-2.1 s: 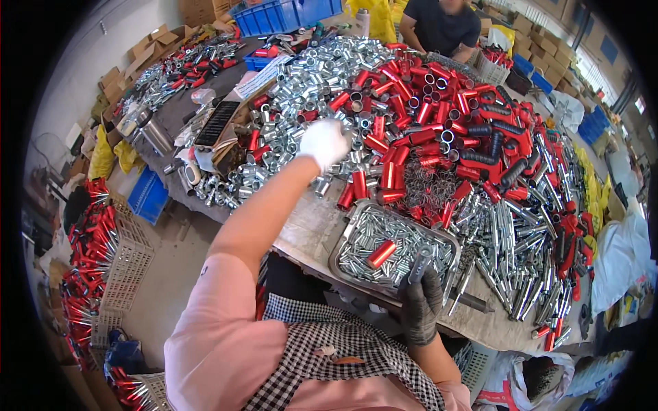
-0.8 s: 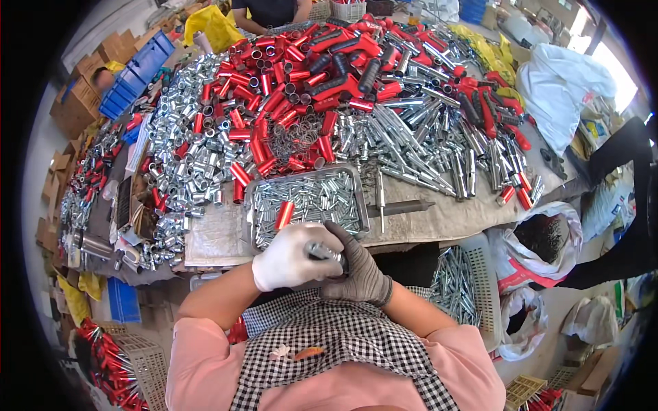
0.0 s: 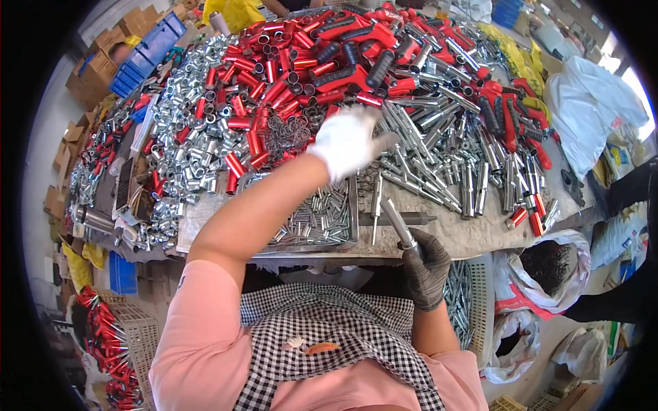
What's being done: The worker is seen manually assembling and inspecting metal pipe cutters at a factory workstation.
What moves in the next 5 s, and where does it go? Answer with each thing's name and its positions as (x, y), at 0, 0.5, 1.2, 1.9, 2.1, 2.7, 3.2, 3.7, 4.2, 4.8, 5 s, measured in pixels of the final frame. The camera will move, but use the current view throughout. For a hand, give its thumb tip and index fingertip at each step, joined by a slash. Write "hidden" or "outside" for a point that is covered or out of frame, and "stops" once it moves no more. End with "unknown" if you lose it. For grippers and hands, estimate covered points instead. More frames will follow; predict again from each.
slim silver metal tube: (398, 223) (399, 223) (383, 230) (379, 243) (376, 252) (410, 206) (405, 210) (322, 272) hidden hidden hidden
wide steel barrel tube: hidden hidden hidden hidden hidden hidden (364, 126) (261, 253) (283, 288) (305, 253) (308, 249)
red metal sleeve: (271, 215) (271, 215) (271, 215) (271, 215) (271, 215) (271, 215) (271, 215) (271, 215) (271, 215) (288, 210) (274, 214)
short steel plunger: hidden hidden hidden (330, 220) (354, 243) (402, 184) (393, 188) hidden hidden hidden hidden
left hand: (383, 135)/(373, 123) (340, 107)/(347, 100) (317, 149)/(324, 143) (317, 234)/(336, 215) (348, 259)/(365, 239) (407, 109)/(413, 98) (377, 136)/(368, 90) (249, 240)/(246, 236) (258, 274)/(273, 277) (268, 198)/(271, 190) (253, 192)/(257, 188)
right hand: (405, 250)/(407, 232) (406, 247)/(407, 230) (390, 253)/(391, 237) (389, 260)/(393, 240) (358, 267)/(381, 221) (407, 219)/(410, 208) (397, 228)/(405, 212) (317, 281)/(318, 263) (286, 308)/(290, 276) (310, 277)/(317, 257) (312, 274)/(322, 252)

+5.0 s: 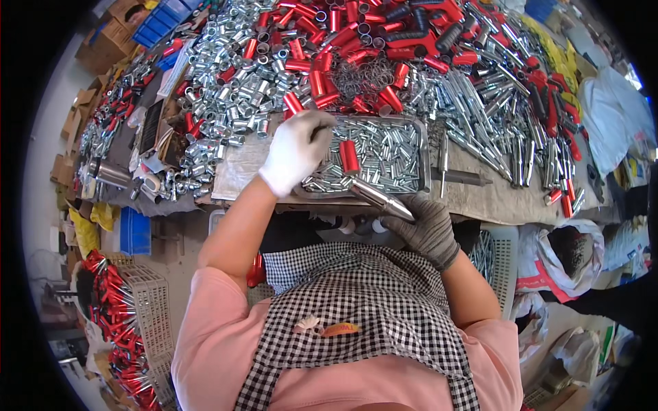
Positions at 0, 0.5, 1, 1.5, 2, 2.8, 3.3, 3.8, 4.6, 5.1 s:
wide steel barrel tube: (378, 198) (370, 228) (375, 233) (363, 247) (366, 209) (393, 188) (346, 226) (325, 262) hidden hidden
red metal sleeve: (294, 104) (294, 104) (294, 104) (294, 104) (294, 104) (308, 136) (329, 189) (332, 220) (362, 206) (335, 192)
dark wire coil spring: hidden hidden hidden hidden hidden hidden hidden hidden (382, 202) (351, 181)
left hand: (326, 132)/(329, 129) (345, 196)/(349, 202) (361, 235)/(355, 229) (354, 263)/(340, 239) (288, 118)/(274, 113) (305, 150)/(306, 126) (299, 167)/(335, 153) (324, 189)/(353, 194) (367, 220)/(359, 209) (342, 199)/(334, 194)
right hand: (383, 224)/(391, 203) (363, 249)/(374, 206) (370, 247)/(378, 211) (373, 254)/(373, 227) (382, 245)/(374, 216) (406, 231)/(396, 205) (350, 246)/(339, 227) (412, 104)/(416, 73) (391, 209)/(377, 186) (439, 34)/(478, 18)

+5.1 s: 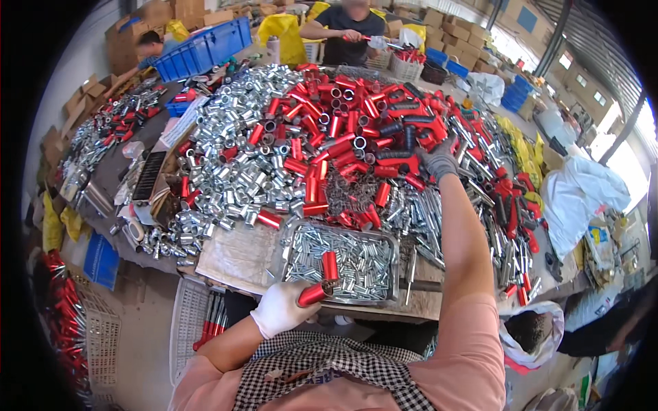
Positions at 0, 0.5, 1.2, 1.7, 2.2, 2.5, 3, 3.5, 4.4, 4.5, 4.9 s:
wide steel barrel tube: hidden hidden hidden (299, 325) (309, 350) (309, 345) (282, 308) (250, 258) (286, 316) (281, 318) (266, 323)
red metal sleeve: (313, 295) (307, 295) (326, 360) (324, 329) (328, 349) (332, 344) (312, 336) (269, 314) hidden hidden hidden
red and black pistol-grip handle: (432, 150) (432, 255) (366, 344) (366, 333) (368, 336) (373, 330) (343, 350) (283, 354) (244, 358) stops
steel nozzle rod: hidden hidden hidden hidden hidden hidden hidden hidden (313, 278) (280, 318) (269, 318)
left hand: (319, 302)/(312, 296) (300, 299)/(295, 291) (311, 381)/(308, 372) (295, 337)/(303, 323) (304, 366)/(305, 361) (304, 356)/(303, 349) (294, 334)/(289, 328) (239, 248)/(261, 243) (288, 322)/(300, 307) (286, 328)/(294, 306) (280, 336)/(277, 315)
right hand: (417, 149)/(453, 132) (436, 253)/(420, 225) (368, 357)/(347, 357) (352, 345)/(341, 326) (359, 349)/(354, 332) (361, 344)/(346, 324) (345, 352)/(333, 329) (296, 361)/(278, 330) (323, 277)/(315, 264) (290, 326)/(276, 311) (268, 329)/(253, 315)

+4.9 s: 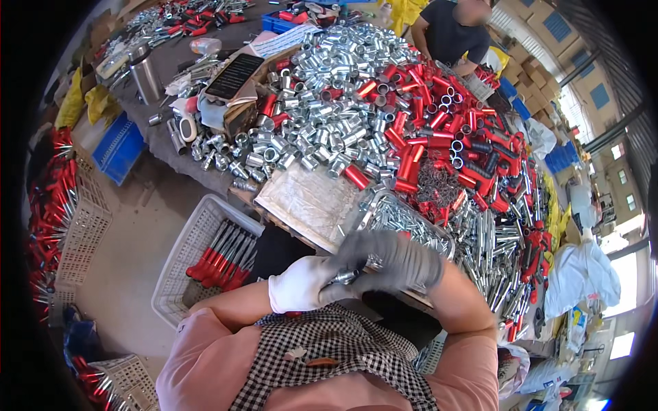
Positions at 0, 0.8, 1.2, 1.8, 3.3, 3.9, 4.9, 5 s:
wide steel barrel tube: (337, 278) (334, 268) (336, 269) (351, 290) (344, 301) hidden hidden hidden
steel nozzle rod: (350, 275) (348, 261) (347, 264) hidden hidden hidden hidden hidden
silver threaded end cap: hidden hidden hidden (370, 289) (363, 305) (357, 320) (366, 303) (361, 297)
left hand: (349, 296)/(351, 273) (342, 283)/(345, 264) (343, 280)/(349, 265) (363, 303)/(360, 287) (359, 322)/(371, 296) (346, 314)/(358, 284) (371, 305)/(379, 284) (364, 301)/(371, 281)
right hand: (352, 287)/(336, 267) (361, 157)/(369, 141) (364, 146)/(376, 138) (367, 307)/(364, 271) (334, 323)/(344, 290) (339, 347)/(325, 320) (330, 310)/(342, 292) (330, 313)/(346, 290)

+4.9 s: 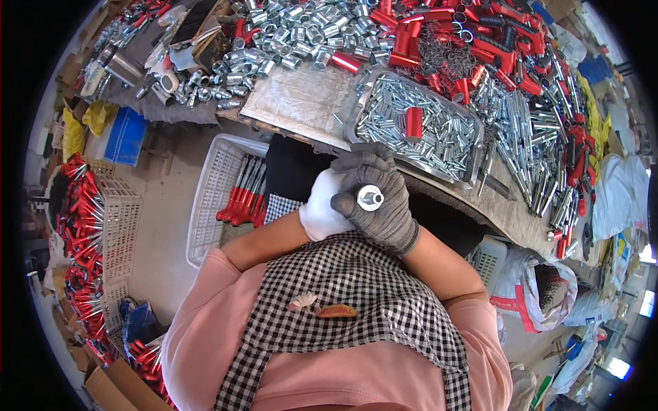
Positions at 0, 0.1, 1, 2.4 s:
red and black pistol-grip handle: hidden hidden (317, 227) (407, 232)
silver threaded end cap: (370, 198) (361, 191) (373, 212) hidden
left hand: (379, 201)/(384, 173) (370, 197)/(374, 171) (377, 193)/(382, 163) (394, 189)/(405, 194)
right hand: (326, 211)/(339, 188) (326, 215)/(341, 184) (347, 238)/(343, 218) (406, 215)/(403, 209)

